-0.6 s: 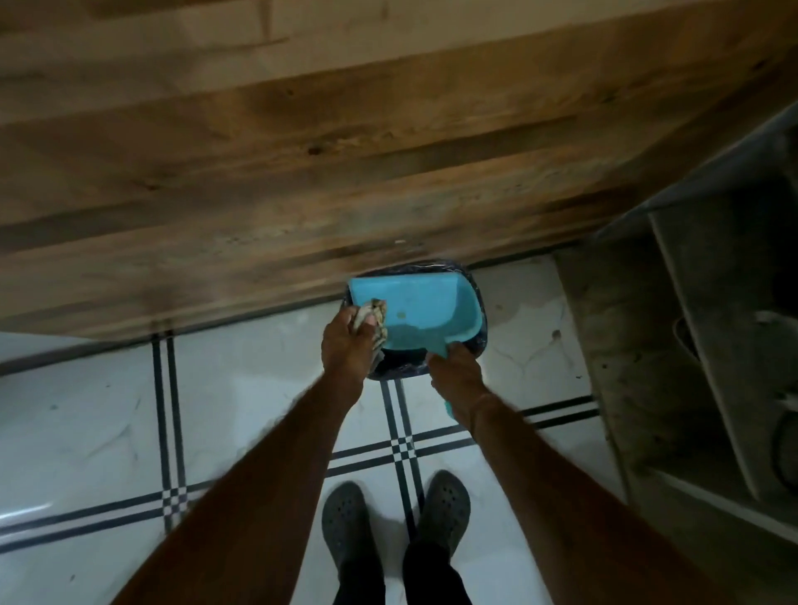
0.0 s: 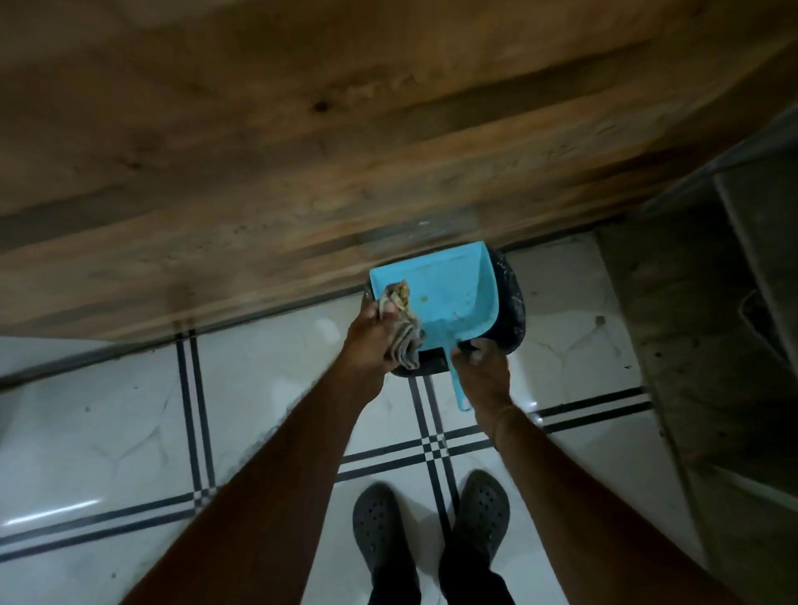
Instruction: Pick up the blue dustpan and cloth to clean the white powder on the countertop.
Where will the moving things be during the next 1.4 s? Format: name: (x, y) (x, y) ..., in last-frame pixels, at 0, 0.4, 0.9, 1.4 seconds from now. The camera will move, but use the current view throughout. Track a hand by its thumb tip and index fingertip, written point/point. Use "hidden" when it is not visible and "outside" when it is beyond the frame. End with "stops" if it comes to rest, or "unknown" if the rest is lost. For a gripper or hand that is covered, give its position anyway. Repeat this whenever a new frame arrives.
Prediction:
stained off-white cloth: (401, 326) (543, 383) hidden hidden
left hand: (392, 308)/(402, 306) (536, 327)/(567, 324) unknown
right hand: (453, 353)/(464, 349) (591, 337)/(518, 360) unknown

